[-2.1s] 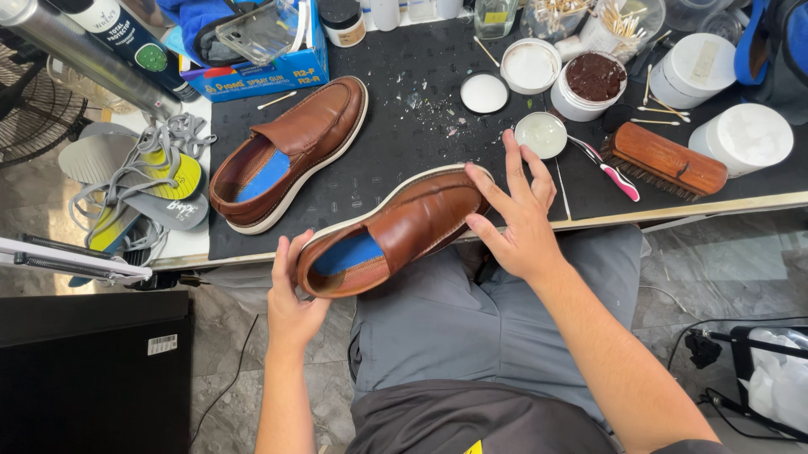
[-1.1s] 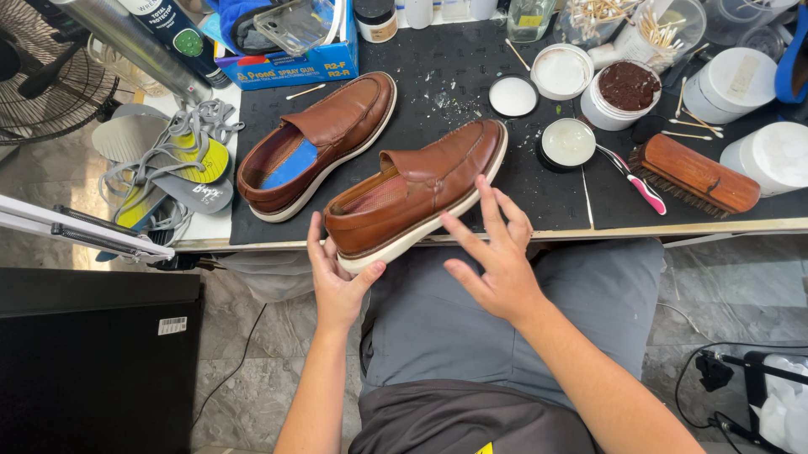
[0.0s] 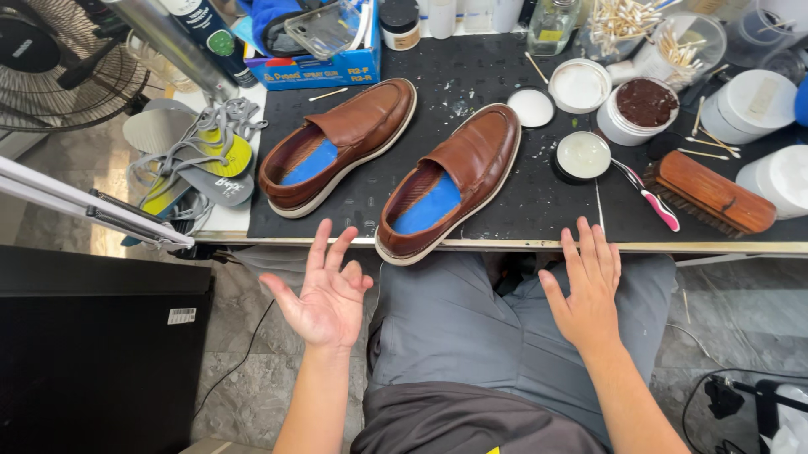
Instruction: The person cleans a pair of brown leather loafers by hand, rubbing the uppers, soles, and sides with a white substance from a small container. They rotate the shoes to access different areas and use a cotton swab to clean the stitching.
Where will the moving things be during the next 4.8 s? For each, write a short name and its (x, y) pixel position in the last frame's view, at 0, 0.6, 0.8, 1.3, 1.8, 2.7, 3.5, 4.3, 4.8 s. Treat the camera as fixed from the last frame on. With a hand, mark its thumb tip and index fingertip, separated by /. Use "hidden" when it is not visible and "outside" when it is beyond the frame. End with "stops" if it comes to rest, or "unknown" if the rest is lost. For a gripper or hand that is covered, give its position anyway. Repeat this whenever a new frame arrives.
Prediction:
brown leather loafer: (452, 182) (449, 175) (452, 177) (427, 180) (427, 180) (427, 180) (427, 180) (427, 180) (437, 171)
wooden cotton swab: hidden hidden hidden hidden hidden (737, 73) (700, 127) (680, 140) (627, 135)
left hand: (255, 277)/(329, 219) (444, 190)/(425, 206) (467, 188)/(449, 193) (507, 55)/(481, 41) outside outside (557, 3)/outside outside (423, 186)/(450, 161)
right hand: (543, 273)/(565, 231) (632, 197)/(653, 178) (702, 60)/(725, 47) (657, 37)/(669, 26) (680, 22)/outside (728, 75)/(762, 49) (693, 131)/(722, 108) (672, 146)/(701, 120) (622, 136)/(643, 118)

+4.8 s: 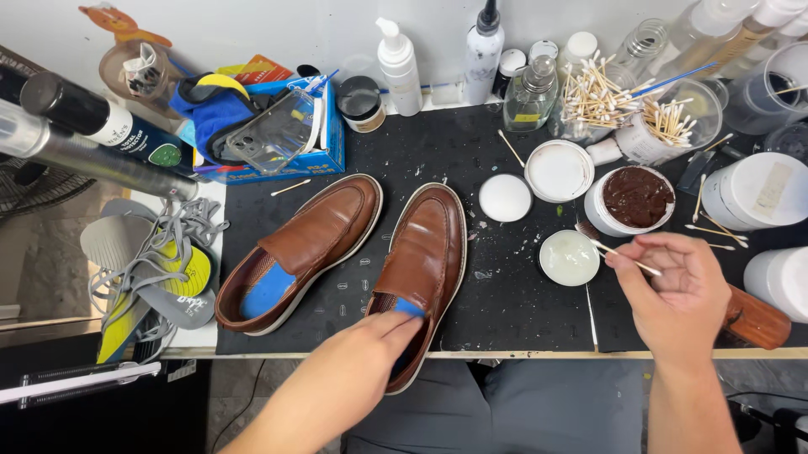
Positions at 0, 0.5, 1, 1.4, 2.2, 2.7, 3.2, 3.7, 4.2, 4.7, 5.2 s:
brown leather loafer: (417, 280) (427, 286) (426, 270) (425, 281) (406, 325) (402, 340) (397, 338) (401, 339) (399, 339) (397, 339) (404, 337)
wooden cotton swab: (626, 259) (617, 109) (568, 71) (567, 70) (598, 119) (497, 283) (491, 285) (494, 280) (496, 273) (608, 92) (549, 198)
left hand: (389, 357)/(418, 320) (388, 331)/(390, 320) (394, 309)/(388, 309) (391, 314)/(380, 318) (353, 341)/(355, 346) (347, 344)/(346, 345) (347, 342)/(355, 345) (348, 347)/(349, 350) (348, 344)/(359, 347) stops
right hand: (620, 258)/(645, 241) (601, 112)/(623, 96) (587, 80)/(590, 57) (575, 77)/(585, 55) (583, 126)/(590, 117) (511, 293)/(520, 273) (501, 290)/(509, 268) (506, 286)/(521, 262) (514, 287)/(532, 265) (598, 85)/(621, 66) (582, 95)/(603, 78)

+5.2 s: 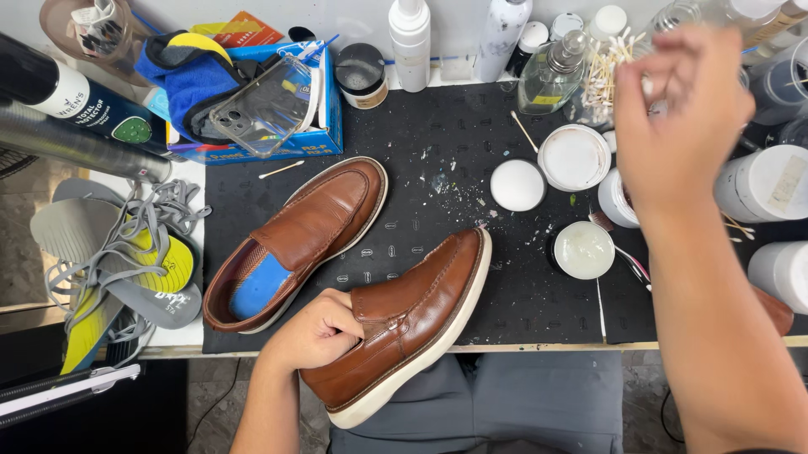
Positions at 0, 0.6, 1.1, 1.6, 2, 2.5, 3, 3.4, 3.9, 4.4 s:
wooden cotton swab: (578, 187) (509, 292) (509, 292) (509, 304) (494, 326) (500, 307) (471, 351) (491, 336) (495, 323) (462, 356)
right hand: (627, 75)/(657, 56) (523, 306)/(548, 283) (522, 305)/(552, 281) (520, 306)/(545, 281) (505, 328)/(525, 321) (509, 324)/(535, 303) (481, 356)/(508, 353) (498, 341)/(514, 324) (502, 329)/(529, 318) (475, 365)/(493, 360)

